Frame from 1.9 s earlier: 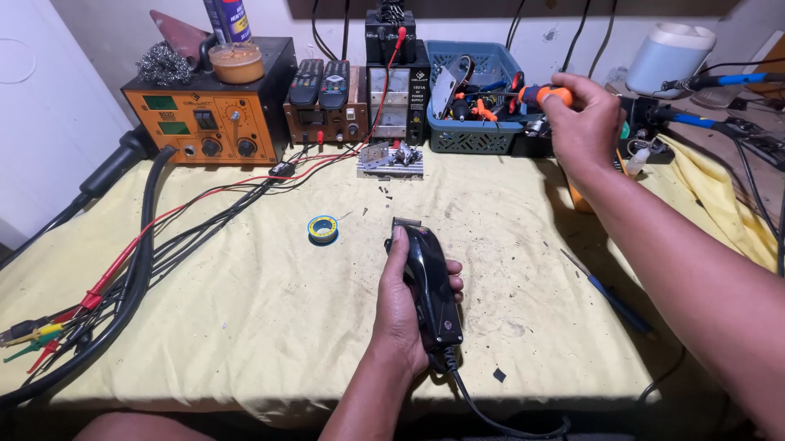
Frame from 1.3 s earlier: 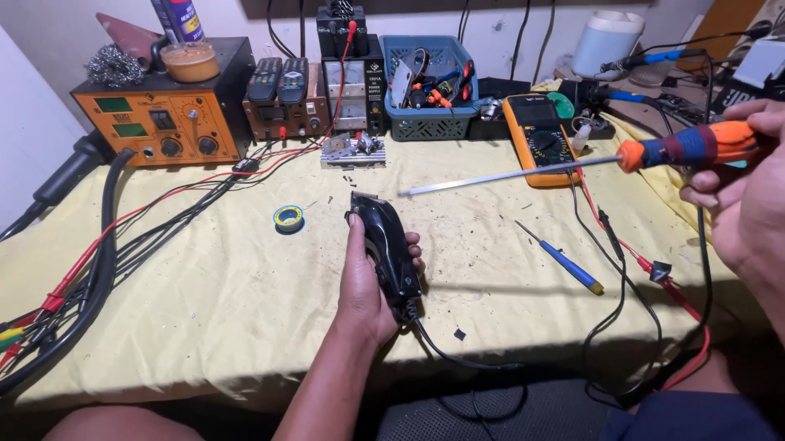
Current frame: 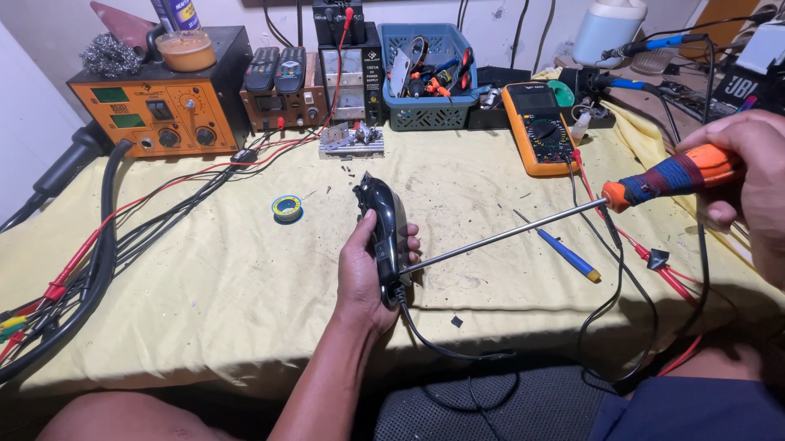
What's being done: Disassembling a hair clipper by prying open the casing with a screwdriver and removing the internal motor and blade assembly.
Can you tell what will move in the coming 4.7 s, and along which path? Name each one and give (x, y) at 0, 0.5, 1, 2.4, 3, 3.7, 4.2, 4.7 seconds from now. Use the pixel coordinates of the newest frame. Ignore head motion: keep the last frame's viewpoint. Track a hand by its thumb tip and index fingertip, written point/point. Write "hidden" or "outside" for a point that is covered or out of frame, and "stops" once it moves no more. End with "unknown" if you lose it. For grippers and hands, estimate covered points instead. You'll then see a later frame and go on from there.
black corded hair clipper: (388, 235) (387, 236) (389, 237) (313, 214) (301, 225) stops
long orange-handled screwdriver: (605, 201) (600, 196) (603, 195) (502, 191) (482, 211) (486, 227) stops
left hand: (373, 211)/(400, 219) (374, 213)/(385, 214) (378, 211)/(397, 218) (338, 202)/(319, 195) (324, 214)/(304, 204) stops
right hand: (722, 131)/(693, 154) (679, 128)/(692, 150) (704, 143)/(697, 135) (568, 132)/(577, 159) (558, 183)/(553, 172) (552, 188)/(555, 198) (569, 221)/(560, 189) (559, 185)/(536, 195)

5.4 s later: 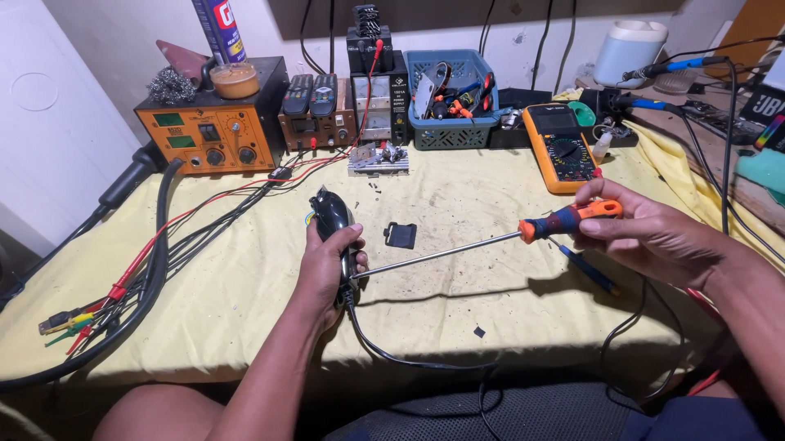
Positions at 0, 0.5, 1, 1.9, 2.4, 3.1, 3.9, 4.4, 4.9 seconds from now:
long orange-handled screwdriver: (510, 235) (511, 249) (511, 247) (509, 238) (525, 223) (555, 218) (545, 235) stops
right hand: (586, 228)/(580, 202) (574, 197)/(566, 237) (578, 217)/(579, 222) (590, 220)/(580, 201) (607, 210)/(588, 196) (627, 211)/(621, 208) (608, 247)/(598, 240) (469, 211)/(462, 202) (423, 201)/(419, 205)

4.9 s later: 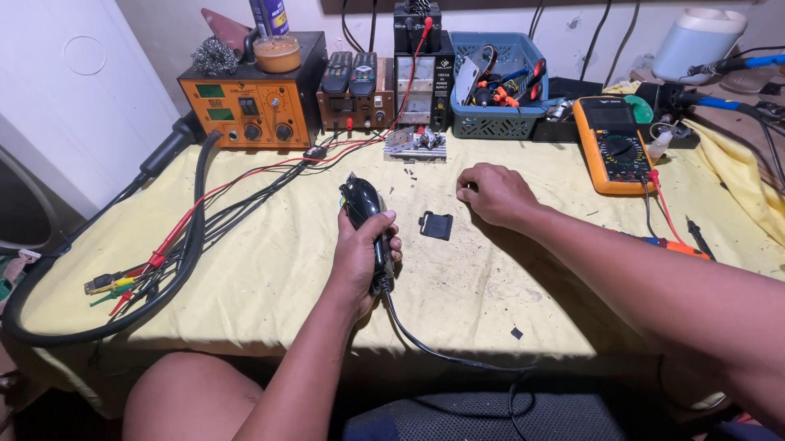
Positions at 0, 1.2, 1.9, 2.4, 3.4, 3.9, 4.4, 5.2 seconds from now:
long orange-handled screwdriver: (669, 247) (669, 247) (669, 247) (669, 247) (687, 172) (750, 196) (634, 236) (618, 246)
small blue screwdriver: hidden (620, 277) (529, 92) hidden hidden hidden hidden hidden
left hand: (396, 215)/(369, 202) (393, 216)/(373, 211) (397, 215)/(381, 207) (394, 213)/(379, 204) (360, 199)/(382, 214) (357, 199)/(383, 219) (371, 200)/(370, 210) (381, 206)/(375, 196)
right hand: (462, 191)/(458, 195) (639, 294)/(641, 301) (537, 79)/(541, 87) (527, 80)/(528, 83) (661, 215)/(648, 199) (704, 167)/(722, 173) (632, 198)/(646, 205) (613, 205)/(613, 219)

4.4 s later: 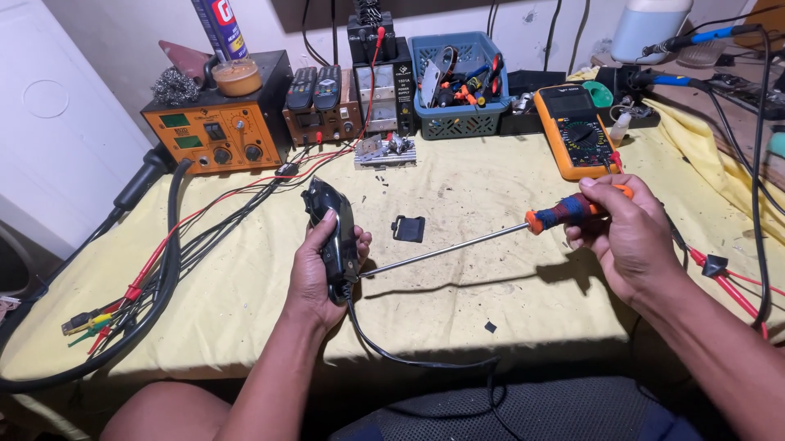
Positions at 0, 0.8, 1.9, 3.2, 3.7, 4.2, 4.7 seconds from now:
black corded hair clipper: (335, 238) (338, 238) (334, 241) (315, 244) (312, 246) (310, 246) (316, 231)
long orange-handled screwdriver: (518, 228) (512, 234) (512, 240) (498, 283) (491, 280) (490, 273) (501, 267)
left hand: (334, 212)/(336, 221) (343, 217)/(339, 208) (337, 217)/(333, 216) (319, 221)/(321, 219) (314, 221)/(316, 231) (311, 221)/(309, 229) (316, 207)/(315, 212)
right hand: (583, 183)/(597, 188) (566, 191)/(570, 205) (565, 209)/(574, 230) (533, 280)/(502, 284) (524, 280)/(496, 285) (525, 275)/(497, 269) (537, 273)/(505, 262)

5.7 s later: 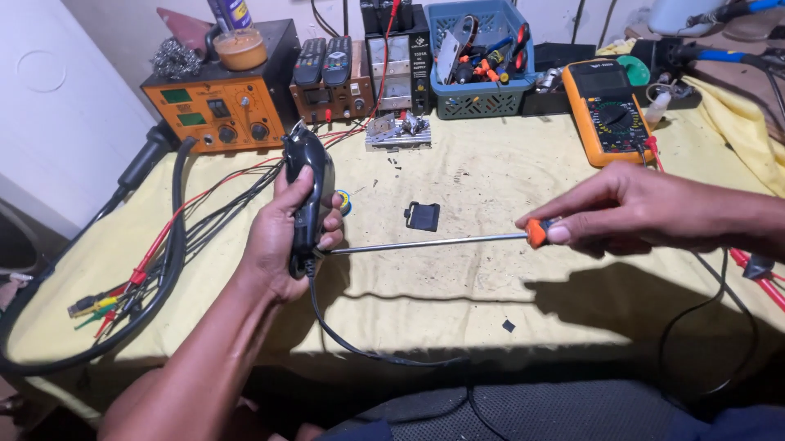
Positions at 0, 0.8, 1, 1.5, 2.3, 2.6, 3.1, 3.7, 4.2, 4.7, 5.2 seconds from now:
black corded hair clipper: (310, 196) (305, 201) (302, 198) (313, 190) (325, 185) (329, 195) (333, 222) (334, 229) (335, 228) stops
long orange-handled screwdriver: (518, 236) (539, 238) (556, 245) (555, 270) (561, 279) (559, 281) (566, 212) (545, 201) stops
left hand: (312, 171)/(310, 164) (294, 169)/(329, 172) (287, 168)/(319, 165) (295, 160)/(331, 151) (308, 154)/(340, 152) (317, 157)/(356, 166) (331, 188)/(349, 192) (332, 195)/(351, 192) (333, 195)/(356, 189) stops
right hand: (556, 237)/(520, 234) (580, 245)/(541, 248) (597, 253)/(556, 264) (599, 283)/(557, 271) (602, 292)/(566, 287) (600, 293)/(566, 289) (579, 234)/(579, 216) (549, 216)/(550, 204) (541, 108)/(542, 110) (497, 64)/(499, 60) (500, 52)/(480, 67)

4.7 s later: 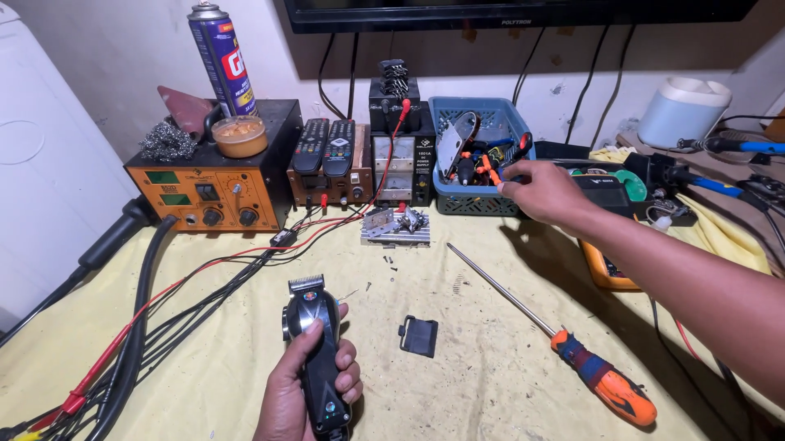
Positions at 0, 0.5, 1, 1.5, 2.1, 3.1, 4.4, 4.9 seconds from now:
right hand: (501, 185)/(501, 177) (501, 163)/(480, 172) (466, 173)/(469, 171) (475, 150)/(477, 151) (477, 174)/(476, 187) (474, 182)/(456, 172) (469, 175)/(464, 177) (449, 166)/(465, 170)

